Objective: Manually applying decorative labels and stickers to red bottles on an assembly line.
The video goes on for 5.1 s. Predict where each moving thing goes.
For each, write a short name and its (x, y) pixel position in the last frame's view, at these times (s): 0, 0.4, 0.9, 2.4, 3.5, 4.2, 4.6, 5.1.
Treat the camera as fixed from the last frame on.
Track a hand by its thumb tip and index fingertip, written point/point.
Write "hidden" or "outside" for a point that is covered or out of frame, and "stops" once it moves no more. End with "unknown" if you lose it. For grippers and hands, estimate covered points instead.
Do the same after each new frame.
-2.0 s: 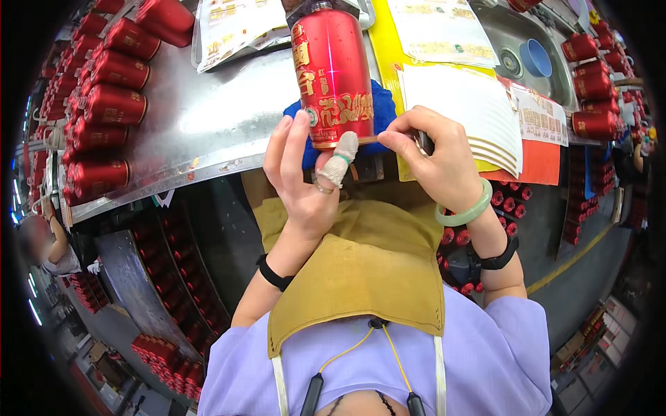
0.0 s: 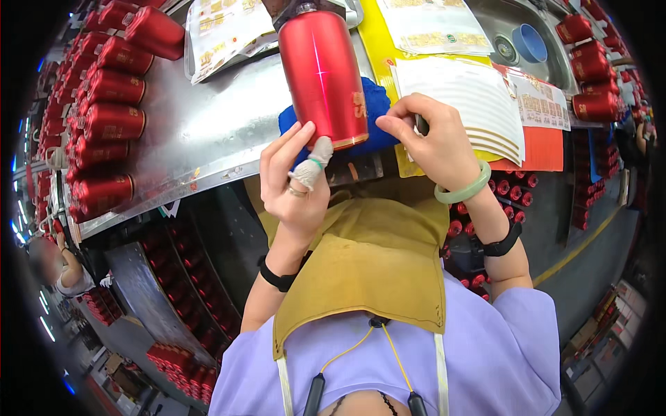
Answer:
dark green squeegee card: (420, 124) (394, 128) (395, 125) (403, 98) (331, 117) (339, 53) (358, 88) (432, 83)
thin gold strip decal: (349, 142) (335, 145) (335, 144) (338, 144) (337, 145) stops
left hand: (319, 145)/(324, 136) (316, 146)/(302, 130) (316, 146)/(300, 131) (346, 141)/(292, 102) (332, 142)/(287, 92) (325, 145)/(278, 87) (340, 136)/(273, 79) (335, 137)/(284, 78)
right hand: (379, 124)/(391, 123) (350, 134)/(366, 135) (351, 134)/(363, 134) (406, 91)/(395, 74) (350, 113)/(339, 101) (344, 60)/(349, 46) (374, 92)/(373, 83) (375, 164)/(367, 162)

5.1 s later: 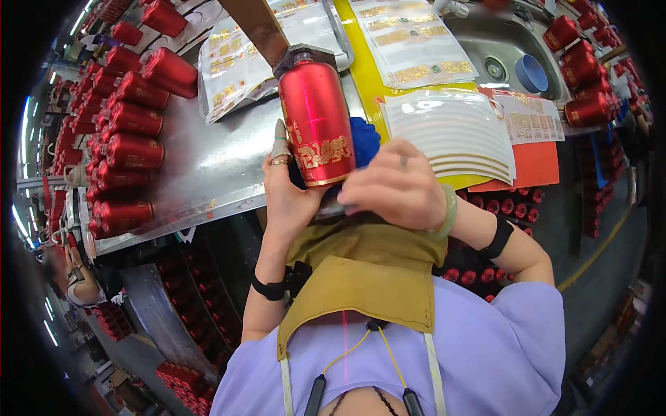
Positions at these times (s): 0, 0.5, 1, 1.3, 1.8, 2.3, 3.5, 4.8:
red bottle with gold lettering: (316, 123) (315, 124) (314, 123) (314, 125) (305, 124) stops
dark green squeegee card: (406, 120) (460, 113) (419, 107) (390, 104) (334, 103) (341, 61) (352, 82) (346, 166)
thin gold strip decal: (329, 181) (325, 184) (328, 182) (328, 182) (319, 180) (310, 183) (313, 181) (303, 184)
square gold character decal: hidden hidden hidden hidden (300, 126) (297, 109) (303, 107) (305, 108)
left hand: (330, 173)/(283, 123) (330, 177)/(269, 128) (328, 180)/(268, 131) (341, 179)/(275, 125) (345, 182)/(275, 116) (321, 123)/(293, 100) (323, 126)/(297, 104) (311, 126)/(289, 99)
right hand: (360, 196)/(351, 195) (448, 107)/(446, 89) (512, 87)/(515, 87) (489, 63)/(489, 60) (331, 105)/(300, 96) (312, 79)/(314, 61) (304, 95)/(333, 82) (339, 154)/(339, 137)

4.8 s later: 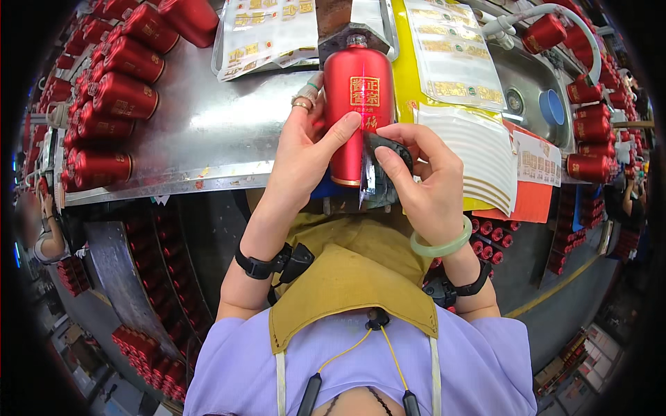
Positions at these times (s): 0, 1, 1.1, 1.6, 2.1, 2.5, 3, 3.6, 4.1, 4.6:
red bottle with gold lettering: (358, 114) (361, 115) (362, 114) (363, 113) (363, 113) (360, 116) (359, 109) (359, 109) (360, 111) (203, 133)
dark green squeegee card: (383, 168) (411, 113) (411, 114) (412, 114) (412, 93) (354, 93) hidden hidden (362, 102) (467, 41)
thin gold strip decal: (348, 182) (364, 181) (364, 182) (365, 181) (364, 181) (363, 182) (362, 179) (360, 180) (359, 181) hidden
left hand: (359, 116)/(332, 76) (356, 108)/(331, 75) (356, 110)/(331, 77) (359, 109)/(331, 78) (365, 118)/(333, 82) (369, 122)/(336, 81) (241, 98)/(263, 83) (241, 102)/(267, 83) (293, 83)/(330, 82) (224, 121)/(202, 106)
right hand: (380, 153)/(383, 136) (364, 116)/(388, 108) (362, 116)/(387, 108) (367, 114)/(387, 108) (368, 87)/(385, 93) (372, 83)/(354, 59) (383, 125)/(362, 116) (353, 152)/(328, 149) (379, 103)/(362, 88) (470, 50)/(479, 28)

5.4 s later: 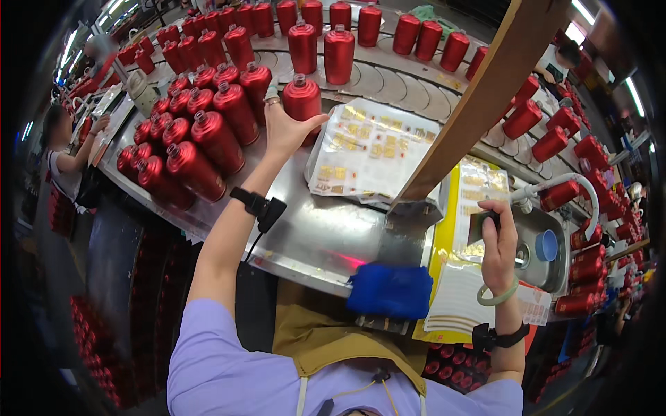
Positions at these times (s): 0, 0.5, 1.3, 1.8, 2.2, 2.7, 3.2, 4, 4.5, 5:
red bottle: (302, 104) (270, 138) (327, 239) (326, 239) (326, 239) (326, 239) (323, 229) (409, 270) (409, 263) (406, 263)
red bottle: (303, 49) (303, 49) (376, 57) (361, 64) (271, 130) (271, 165) stops
red bottle: (338, 55) (338, 55) (417, 82) (407, 81) (300, 123) (289, 128) stops
dark green squeegee card: (483, 226) hidden hidden hidden hidden hidden (495, 227) (439, 276) hidden hidden
left hand: (324, 116)/(277, 80) (295, 147)/(263, 113) (311, 250)/(334, 197) (306, 172)/(279, 125) (303, 148)/(257, 116) (300, 174)/(262, 153) (349, 247)/(307, 189) (408, 226)/(409, 229) (423, 263)/(394, 211) (357, 212)/(366, 188)
right hand: (484, 221)/(483, 206) (392, 46)/(380, 25) (397, 44)/(392, 34) (379, 49)/(380, 47) (293, 124)/(279, 120) (348, 74)/(335, 65) (482, 222)/(476, 215) (426, 268)/(437, 244) (427, 179)/(423, 173) (437, 196)/(428, 177)

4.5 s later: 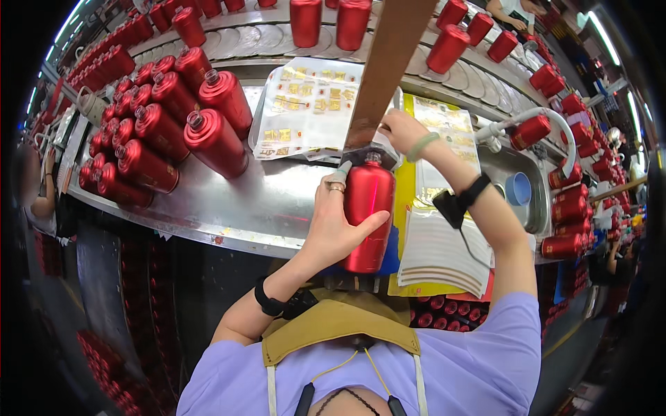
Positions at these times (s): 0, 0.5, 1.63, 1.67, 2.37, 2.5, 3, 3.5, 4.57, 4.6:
dark green squeegee card: hidden hidden hidden hidden hidden hidden (446, 156) (428, 199) (411, 206) (409, 204)
large gold character decal: hidden hidden hidden hidden (386, 135) (393, 130) (407, 165) (386, 214) (377, 212) (376, 212)
left hand: (382, 215)/(343, 164) (308, 172)/(312, 145) (309, 169)/(317, 141) (311, 170)/(318, 138) (346, 208)/(334, 180) (352, 208)/(341, 179) (357, 218)/(351, 181) (382, 221)/(371, 162) (358, 209)/(351, 177) (358, 209)/(352, 178)
right hand: (381, 128)/(376, 123) (393, 144)/(380, 126) (381, 144)/(377, 141) (380, 136)/(376, 133) (396, 131)/(413, 135) (401, 121)/(411, 128) (420, 161)/(418, 147) (396, 211)/(400, 200) (384, 208)/(388, 195) (380, 207)/(385, 194)

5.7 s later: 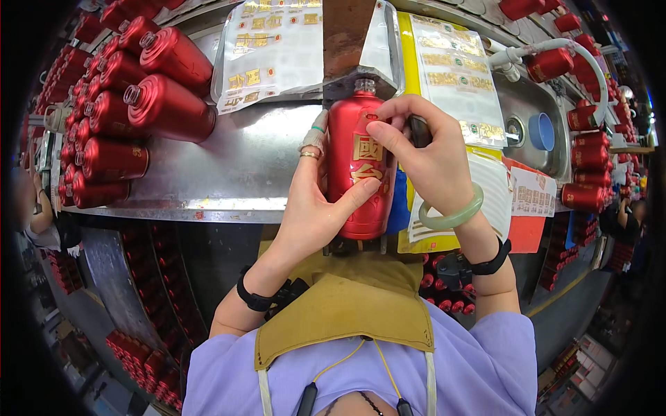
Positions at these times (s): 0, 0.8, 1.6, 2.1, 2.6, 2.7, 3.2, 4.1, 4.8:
dark green squeegee card: (418, 131) (418, 130) (421, 145) (420, 120) (410, 89) (376, 112) (424, 108) (417, 141) (434, 107)
left hand: (375, 181)/(329, 116) (373, 181)/(331, 118) (351, 141)/(329, 104) (370, 152)/(332, 108) unknown
right hand: (373, 128)/(380, 124) (373, 125)/(379, 124) (371, 141)/(391, 110) (376, 103)/(382, 109) (413, 81)/(407, 64) (394, 93)/(378, 79) (414, 89)/(401, 77) (375, 139)/(390, 106) (424, 109)/(443, 53)

